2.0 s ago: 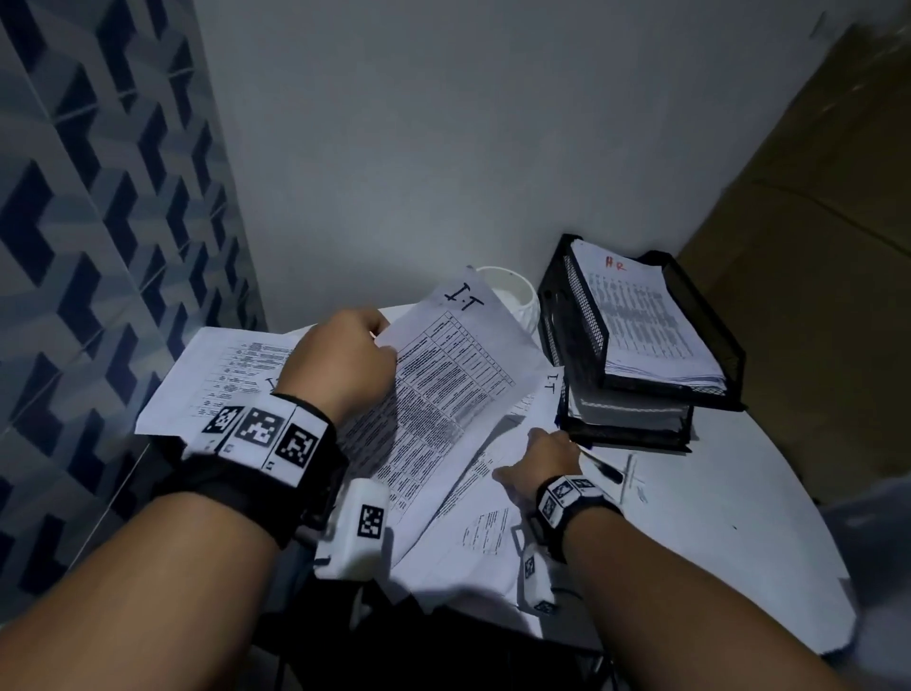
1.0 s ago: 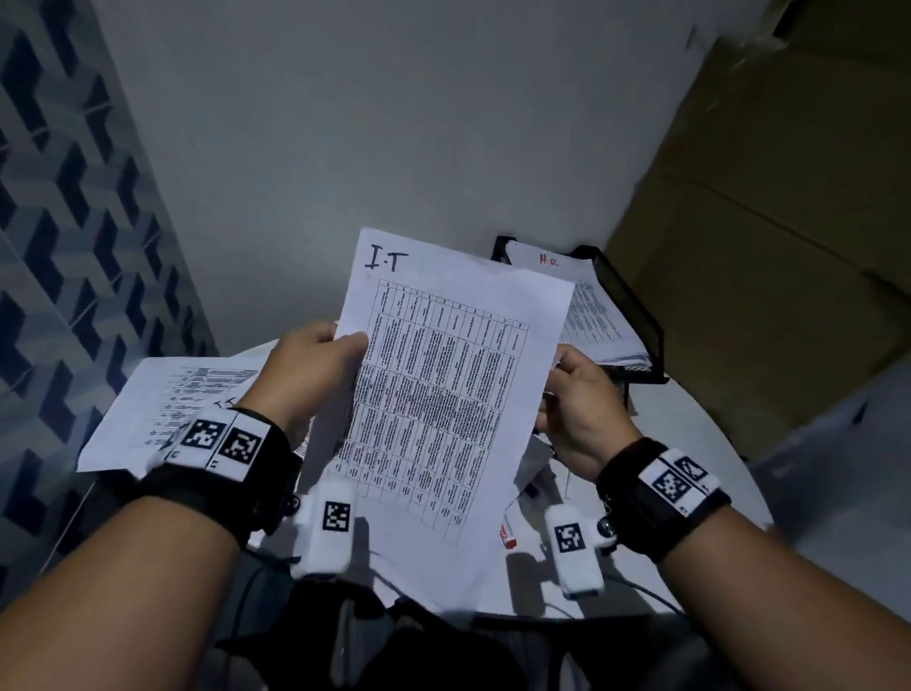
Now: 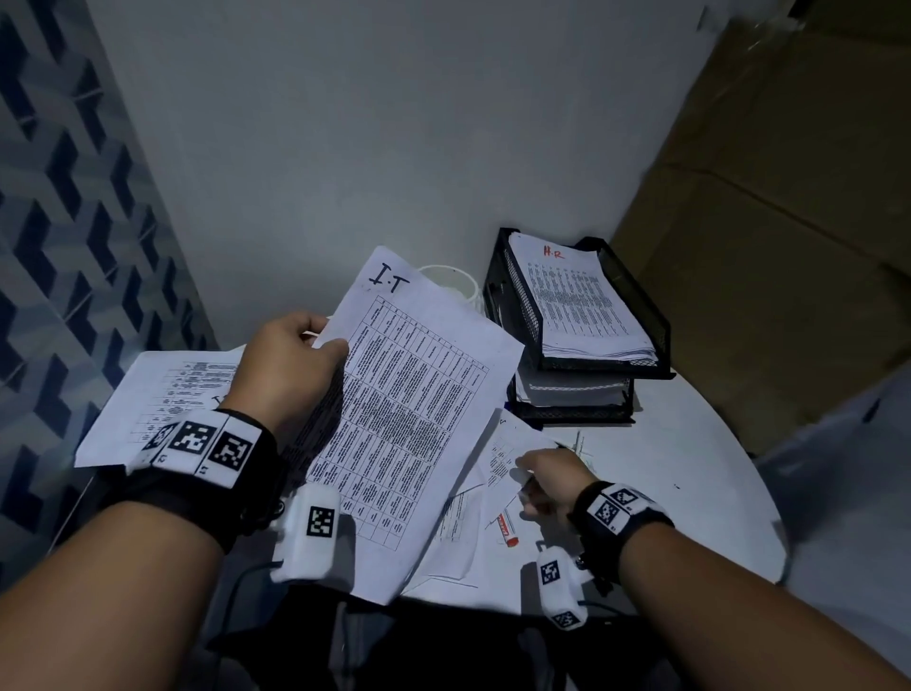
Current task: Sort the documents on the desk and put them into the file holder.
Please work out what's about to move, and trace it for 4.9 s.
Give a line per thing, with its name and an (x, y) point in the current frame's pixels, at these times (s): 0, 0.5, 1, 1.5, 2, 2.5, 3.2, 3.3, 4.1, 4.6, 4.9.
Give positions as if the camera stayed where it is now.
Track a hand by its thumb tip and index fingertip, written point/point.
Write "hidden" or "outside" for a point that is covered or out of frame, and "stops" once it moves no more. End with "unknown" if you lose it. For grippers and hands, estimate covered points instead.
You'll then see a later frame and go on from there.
stack of printed IT papers: (404, 416) (423, 395) (444, 362) (456, 373) (393, 371) (388, 375) (404, 356) (413, 362) (424, 345) (422, 354) (401, 352)
printed IT sheet: (487, 477) (534, 418) (603, 368) (622, 317) hidden hidden hidden hidden hidden hidden hidden
printed IT sheet: hidden hidden hidden hidden (457, 506) (457, 506) (547, 380) (562, 368) (554, 251) (559, 266) (556, 323)
left hand: (340, 338)/(343, 338) (344, 329)/(337, 295) (361, 320)/(377, 324) (371, 315)/(399, 317) (322, 309)/(327, 312) (318, 312)/(324, 312) (329, 305)/(341, 296) (333, 309)/(350, 300) (343, 307)/(345, 316) (339, 306)/(351, 335) (342, 306)/(365, 306)
right hand: (521, 470)/(524, 468) (572, 354)/(589, 330) (628, 285)/(613, 279) (624, 288)/(614, 276) (524, 412)/(518, 416) (504, 495)/(507, 487) (578, 363)/(568, 360) (597, 344)/(583, 340) (606, 341)/(595, 328) (606, 347)/(598, 322) (616, 366)/(603, 341)

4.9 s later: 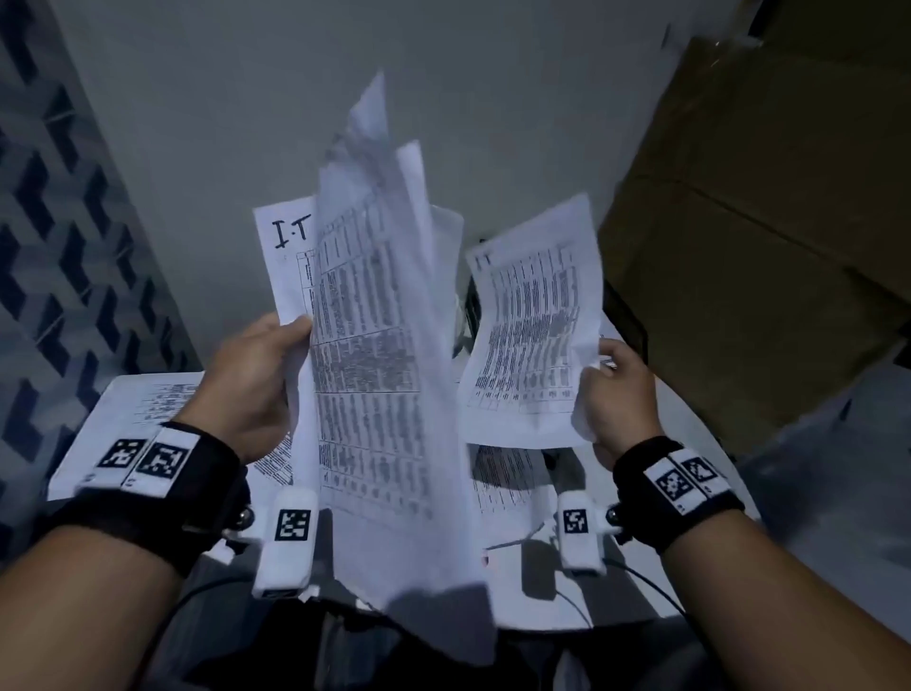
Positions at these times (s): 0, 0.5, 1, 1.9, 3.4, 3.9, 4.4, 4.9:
stack of printed IT papers: (373, 368) (391, 387) (375, 385) (344, 397) (432, 400) (426, 345) (430, 421) (436, 431)
printed IT sheet: (530, 335) (488, 258) hidden hidden hidden hidden hidden hidden
printed IT sheet: (505, 487) (506, 471) (507, 459) (481, 353) hidden hidden hidden hidden
left hand: (313, 324)/(335, 323) (305, 344)/(299, 363) (295, 340)/(306, 343) (320, 354)/(336, 356) (334, 322)/(363, 333) (348, 355)/(357, 329) (375, 414)/(390, 365) (384, 412)/(396, 387)
right hand: (590, 375)/(578, 351) (506, 406)/(487, 373) (538, 433)/(546, 423) (563, 391)/(548, 372) (495, 416)/(483, 410) (507, 409)/(492, 390) (501, 415)/(503, 392) (498, 438)/(491, 404)

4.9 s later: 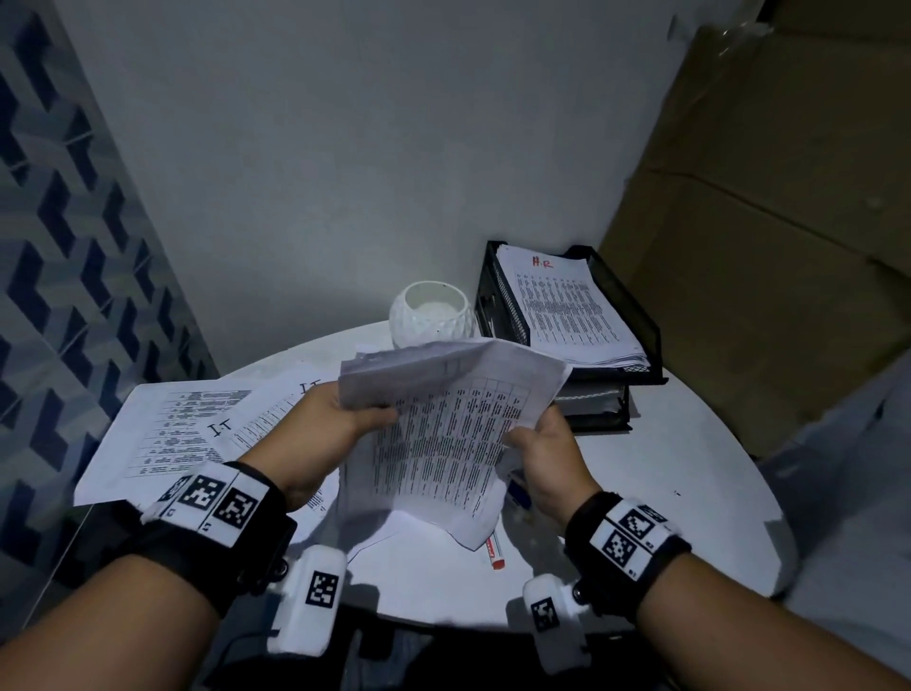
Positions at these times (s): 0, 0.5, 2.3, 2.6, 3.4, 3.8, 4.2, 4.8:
stack of printed IT papers: (441, 435) (440, 432) hidden (569, 406) (583, 402) stops
sheaf of printed IT papers: hidden hidden (370, 436) (370, 436) (386, 410) (477, 391) (471, 416) (439, 445)
printed IT sheet: (263, 420) (263, 420) (263, 420) (263, 420) (263, 420) (263, 420) (318, 456) (311, 447)
left hand: (391, 417)/(403, 391) (378, 390)/(390, 380) (349, 365)/(358, 367) (338, 354)/(348, 357) (304, 339)/(314, 343) (295, 432)/(307, 446) (304, 505)/(275, 503) (301, 498)/(258, 469)
right hand: (507, 441)/(500, 406) (515, 438)/(520, 404) unknown

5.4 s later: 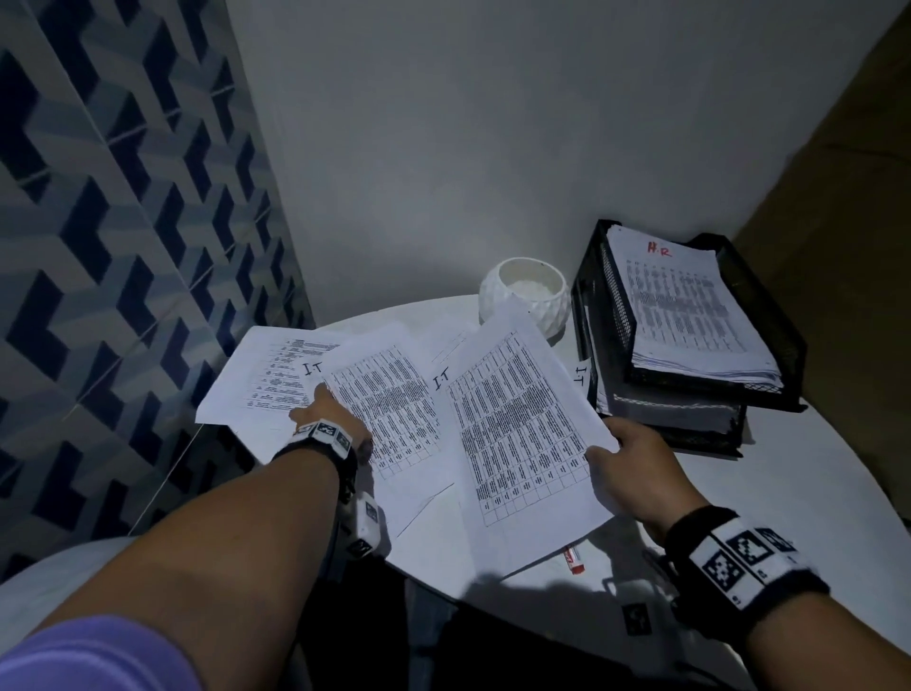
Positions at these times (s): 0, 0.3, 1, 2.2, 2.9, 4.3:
sheaf of printed IT papers: (515, 430) (519, 431) (531, 429) (637, 368) (581, 410) (581, 428)
printed IT sheet: (384, 413) (384, 409) (339, 415) (493, 286) hidden hidden
printed IT sheet: (270, 378) (270, 378) (270, 378) (270, 378) (270, 378) (454, 442)
left hand: (366, 438)/(323, 400) (355, 443)/(331, 421) (328, 454)/(267, 436) (404, 324)/(400, 342) (475, 366)/(482, 397) (457, 366)/(444, 389)
right hand: (593, 450)/(575, 436) (599, 449)/(578, 431) (603, 443)/(585, 428) (614, 411)/(601, 372) (618, 427)/(603, 385) (608, 441)/(594, 416)

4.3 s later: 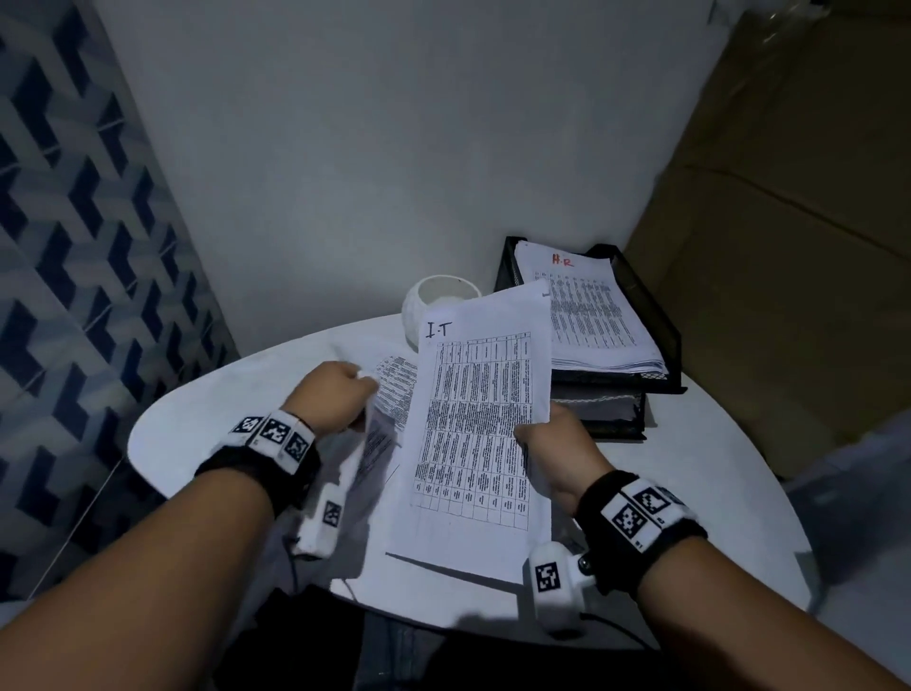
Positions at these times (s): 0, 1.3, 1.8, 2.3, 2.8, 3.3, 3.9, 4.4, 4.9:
sheaf of printed IT papers: (477, 427) (491, 423) (476, 441) (470, 473) (458, 476) (494, 435) (512, 406) (505, 414) (499, 420)
printed IT sheet: (367, 456) (442, 445) (433, 481) (432, 513) (416, 524) hidden hidden hidden hidden
printed IT sheet: hidden (292, 454) (288, 464) (322, 481) (337, 463) (462, 353) hidden hidden hidden
printed IT sheet: (387, 378) (387, 378) (387, 378) (387, 378) (387, 378) (387, 378) (387, 378) (392, 360) (341, 384)
left hand: (373, 384)/(361, 407) (342, 510)/(356, 469) (344, 492)/(352, 473) (394, 477)/(380, 501) (381, 458)/(372, 487) (441, 379)/(468, 374) (482, 430)/(506, 418) (420, 440)/(408, 413) (360, 409)/(357, 421)
right hand: (519, 438)/(504, 417) (522, 429)/(498, 403) (512, 446)/(486, 428) (523, 417)/(489, 430) (499, 479)/(481, 445) (547, 430)/(537, 417) (547, 422)/(532, 402) (566, 425)/(573, 412) (560, 423)/(552, 406)

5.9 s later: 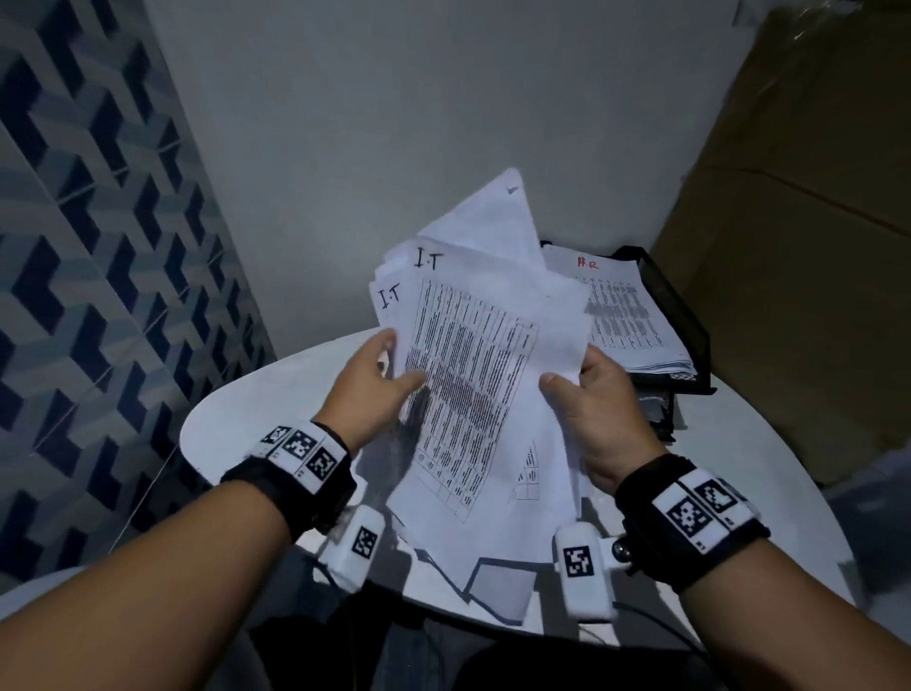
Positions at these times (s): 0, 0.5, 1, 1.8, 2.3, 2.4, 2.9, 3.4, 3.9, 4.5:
sheaf of printed IT papers: (477, 392) (487, 346) (447, 432) (453, 379) (429, 380) (429, 381) (430, 380) (439, 429) (456, 411) (441, 406)
left hand: (424, 371)/(401, 333) (411, 328)/(412, 321) (390, 383)/(403, 362) (380, 354)/(386, 323) (364, 326)/(379, 315) (359, 324)/(370, 312) (360, 339)/(370, 322) (381, 363)/(382, 342) (393, 395)/(390, 385) (390, 379)/(393, 362)
right hand: (544, 382)/(533, 350) (540, 387)/(553, 397) (525, 415)/(517, 393) (506, 416)/(494, 393) (500, 396)/(495, 379) (494, 408)/(482, 398) (492, 396)/(492, 389) (497, 415)/(490, 399) (528, 394)/(520, 363) (491, 401)/(497, 386)

